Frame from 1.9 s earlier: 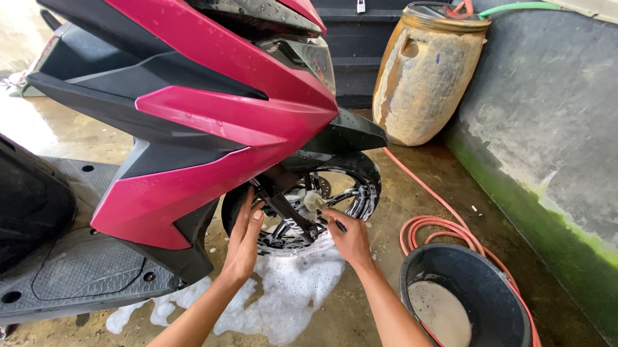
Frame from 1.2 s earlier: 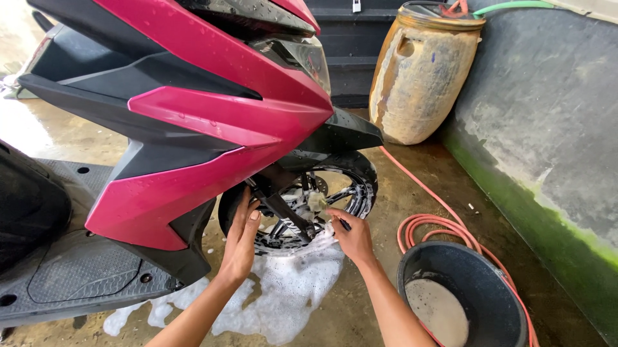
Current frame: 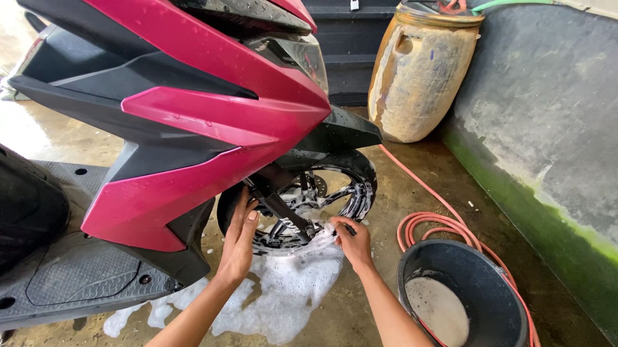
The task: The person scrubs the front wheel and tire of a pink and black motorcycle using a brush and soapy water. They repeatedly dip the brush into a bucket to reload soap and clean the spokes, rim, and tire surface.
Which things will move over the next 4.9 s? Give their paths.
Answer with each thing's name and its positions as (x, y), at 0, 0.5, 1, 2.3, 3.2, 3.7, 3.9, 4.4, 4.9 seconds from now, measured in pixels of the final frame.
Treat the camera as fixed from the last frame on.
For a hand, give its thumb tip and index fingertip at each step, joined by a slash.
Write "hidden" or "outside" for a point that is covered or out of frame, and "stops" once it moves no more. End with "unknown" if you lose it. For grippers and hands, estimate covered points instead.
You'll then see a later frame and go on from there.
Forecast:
black-handled brush with pale bristles: (331, 220) (330, 218) (329, 214) (323, 211) (323, 198) (320, 201) (320, 202) (322, 200) (325, 204)
right hand: (336, 227)/(330, 220) (334, 224)/(327, 217) (333, 224)/(324, 218) (330, 220)/(320, 210) (329, 207)/(318, 201) (325, 209)/(316, 201) (324, 207)/(314, 198) (328, 206)/(319, 197) (332, 210)/(321, 203)

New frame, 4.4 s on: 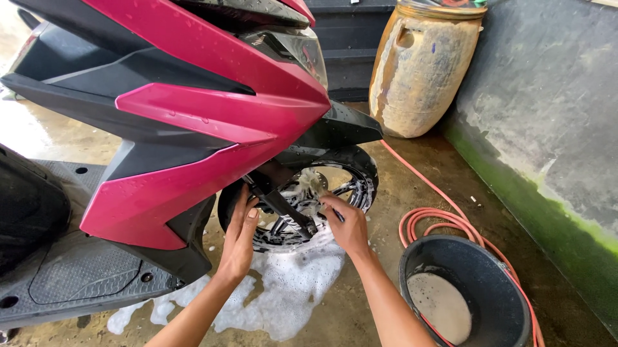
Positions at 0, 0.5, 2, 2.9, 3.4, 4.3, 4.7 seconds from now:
black-handled brush with pale bristles: (323, 198) (325, 202) (445, 279) (458, 258) (456, 261) (433, 218) (370, 213)
left hand: (253, 209)/(244, 186) (253, 209)/(244, 187) (391, 317)/(410, 287) (387, 314)/(407, 285) (386, 314)/(407, 284) (335, 251)/(359, 219) (287, 242)/(291, 206)
right hand: (328, 204)/(319, 195) (332, 208)/(322, 201) (444, 281)/(439, 277) (460, 251)/(459, 253) (458, 252)/(461, 258) (446, 213)/(436, 210) (379, 201)/(377, 202)

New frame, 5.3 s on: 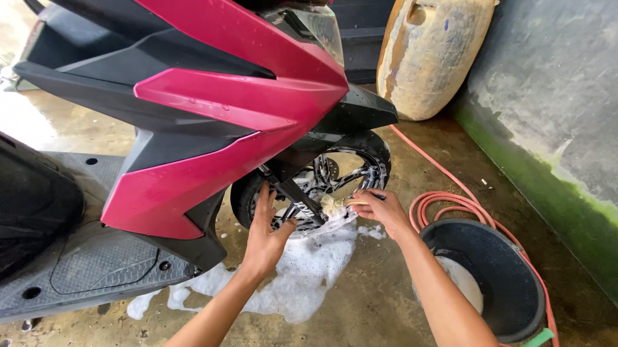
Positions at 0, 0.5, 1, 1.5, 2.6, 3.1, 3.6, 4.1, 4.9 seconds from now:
black-handled brush with pale bristles: (351, 201) (340, 209) (315, 236) (340, 243) (331, 235) (331, 245) (330, 241) (332, 240) (326, 238)
left hand: (292, 226)/(264, 186) (294, 223)/(261, 185) (275, 224)/(250, 190) (285, 230)/(264, 188) (281, 235)/(265, 191) stops
right hand: (358, 192)/(355, 195) (340, 212)/(337, 207) (321, 244)/(318, 236) (347, 251)/(344, 244) (333, 248)/(330, 235) (336, 257)/(330, 251) (333, 252)/(331, 246) (334, 253)/(330, 246) (328, 253)/(324, 244)

